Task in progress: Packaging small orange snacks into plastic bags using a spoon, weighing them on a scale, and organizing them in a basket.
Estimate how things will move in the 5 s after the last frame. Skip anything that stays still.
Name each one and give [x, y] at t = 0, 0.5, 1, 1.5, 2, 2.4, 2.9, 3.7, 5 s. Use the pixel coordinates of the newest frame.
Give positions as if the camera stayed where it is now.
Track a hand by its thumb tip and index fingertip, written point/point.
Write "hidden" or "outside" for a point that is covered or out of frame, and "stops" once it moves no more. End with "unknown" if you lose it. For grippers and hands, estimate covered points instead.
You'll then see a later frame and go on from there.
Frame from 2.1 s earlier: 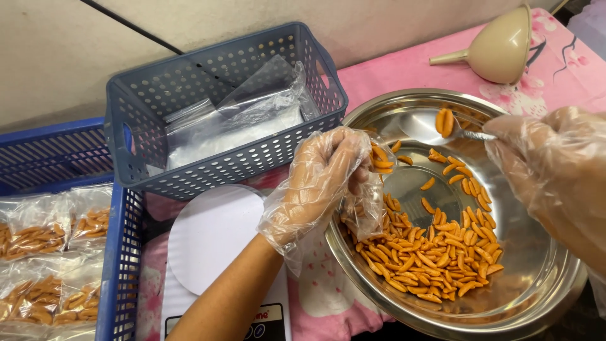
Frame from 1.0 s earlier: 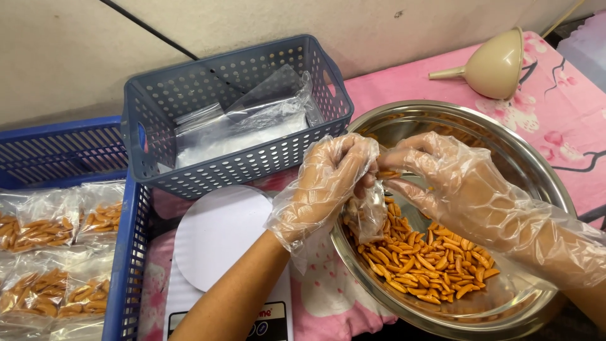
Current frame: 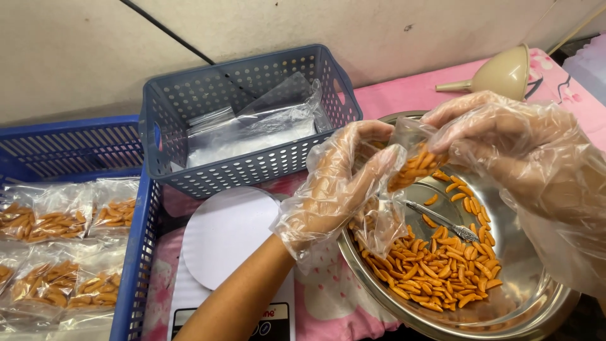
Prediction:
clear plastic bag with a few orange snacks: [400, 175] [417, 166] [424, 173] [434, 163] [442, 161] [454, 127] [436, 153] [428, 152] [408, 168]
left hand: [392, 154]/[394, 136] [406, 161]/[403, 165] [408, 158]/[412, 176] [414, 151]/[418, 163] [443, 172]/[448, 179] [461, 138]/[442, 185] [447, 126]/[471, 108] [423, 131]/[439, 126] [433, 112]/[435, 120]
right hand: [453, 147]/[442, 149] [481, 114]/[474, 121] [459, 137]/[459, 83] [435, 152]/[424, 155] [442, 136]/[436, 145] [431, 160]/[405, 159] [427, 167]/[407, 164] [481, 111]/[471, 111] [448, 119]/[447, 120]

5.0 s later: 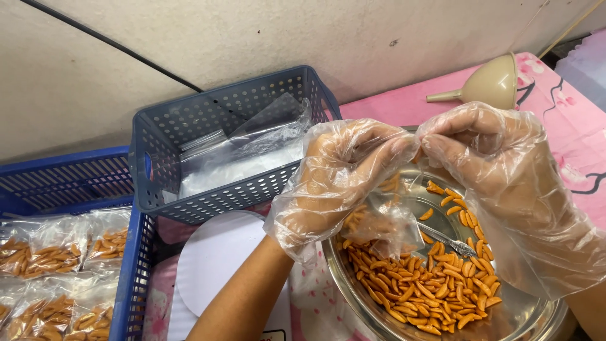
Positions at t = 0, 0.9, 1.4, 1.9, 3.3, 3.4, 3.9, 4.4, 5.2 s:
clear plastic bag with a few orange snacks: [390, 194] [390, 203] [394, 205] [397, 203] [412, 190] [409, 184] [398, 183] [390, 179] [394, 180]
left hand: [406, 143]/[412, 148] [401, 148]/[404, 155] [405, 150]/[404, 159] [414, 156]/[414, 157] [399, 152]/[381, 193] [388, 148]/[398, 171] [395, 136]/[403, 146] [374, 125]/[393, 141] [381, 125]/[371, 167]
right hand: [428, 142]/[427, 143] [427, 155]/[426, 165] [420, 166]/[417, 159] [436, 160]/[438, 158] [463, 126]/[479, 113] [464, 124]/[470, 117] [445, 130]/[449, 102] [419, 132]/[434, 89] [427, 126]/[427, 86]

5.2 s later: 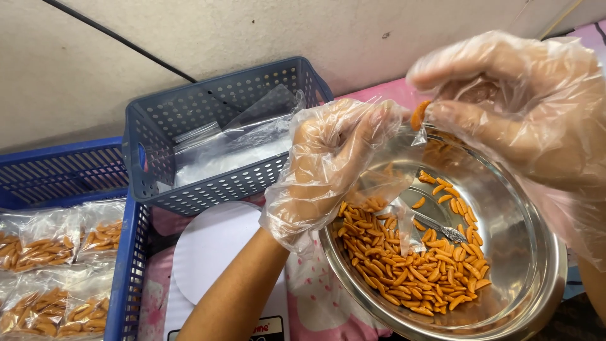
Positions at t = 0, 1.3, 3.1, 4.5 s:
clear plastic bag with a few orange snacks: [393, 166] [405, 149] [408, 171] [405, 142]
left hand: [381, 110]/[370, 153] [401, 135]/[414, 135] [407, 43]/[422, 45] [405, 90]/[407, 68]
right hand: [425, 112]/[425, 74] [453, 52]/[459, 25] [407, 219]/[372, 229] [439, 182]/[441, 174]

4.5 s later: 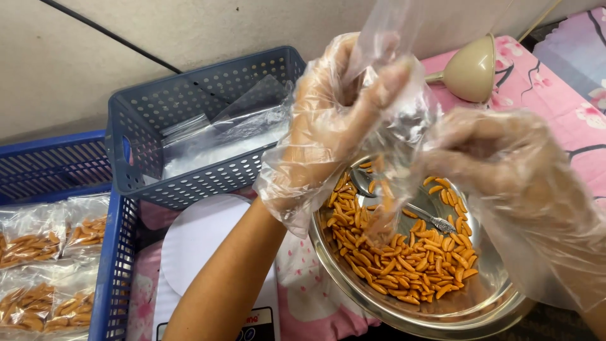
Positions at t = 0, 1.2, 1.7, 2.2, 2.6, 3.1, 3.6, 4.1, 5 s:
clear plastic bag with a few orange snacks: [398, 128] [403, 144] [394, 152] [393, 161] [393, 156] [378, 148] [373, 142] [379, 146] [374, 145]
left hand: [396, 73]/[398, 51] [396, 128]/[401, 141] [384, 122]/[395, 141] [400, 146]/[396, 164] [402, 137]/[403, 160] [376, 113]/[387, 128] [369, 106]/[383, 110] [369, 119]/[380, 124] [379, 109]/[388, 112]
right hand: [432, 168]/[434, 160] [452, 176]/[443, 156] [429, 190]/[446, 176] [408, 176]/[395, 168] [404, 183]/[393, 177] [401, 167]/[390, 163] [401, 185]/[402, 182] [402, 186]/[388, 185] [374, 179]/[356, 162]

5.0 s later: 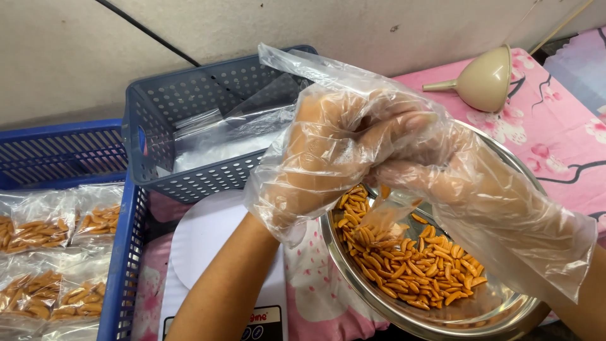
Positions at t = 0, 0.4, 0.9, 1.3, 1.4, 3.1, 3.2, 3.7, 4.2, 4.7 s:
clear plastic bag with a few orange snacks: [402, 152] [401, 141] [401, 145] [402, 136] [396, 130] [371, 151] [377, 146] [365, 137] [365, 142] [369, 142]
left hand: [414, 115]/[420, 119] [399, 98]/[398, 98] [384, 80]/[388, 84] [380, 54]/[384, 65] [365, 35]/[370, 53] [425, 99]/[409, 98] [433, 128]/[402, 103] [425, 79]/[392, 83] [408, 108]/[384, 125] [327, 107]/[380, 113]
right hand: [400, 187]/[379, 168] [372, 201]/[360, 212] [415, 229]/[374, 228] [422, 216]/[384, 236] [415, 227]/[380, 237] [393, 193]/[386, 203] [401, 176]/[380, 177] [374, 189]/[366, 181] [393, 171]/[387, 163] [404, 169]/[400, 174]

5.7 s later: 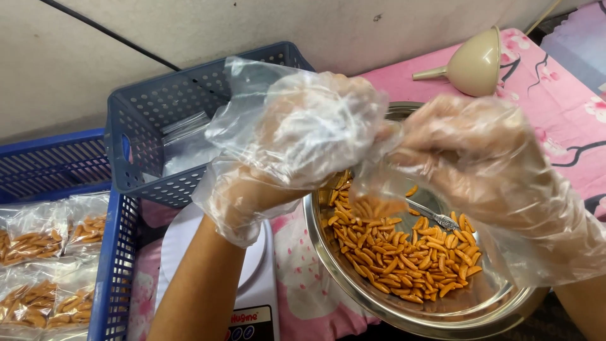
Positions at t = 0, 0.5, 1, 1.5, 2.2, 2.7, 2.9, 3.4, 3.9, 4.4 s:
clear plastic bag with a few orange snacks: [355, 142] [359, 155] [361, 155] [369, 160] [383, 179] [368, 142] [360, 123] [356, 126] [359, 122] [372, 122]
left hand: [393, 129]/[363, 128] [378, 140]/[385, 134] [373, 127]/[377, 128] [285, 120]/[378, 132] [388, 149]/[394, 135] [344, 113]/[353, 107] [355, 101]/[371, 135] [390, 145]/[378, 141] [374, 111]/[372, 128] [387, 127]/[391, 131]
right hand: [387, 165]/[386, 155] [398, 142]/[402, 136] [394, 177]/[400, 178] [399, 156]/[401, 163] [401, 143]/[414, 165] [390, 158]/[401, 141] [392, 139]/[397, 135] [393, 136]/[395, 133] [401, 142]/[402, 138] [410, 147]/[424, 145]

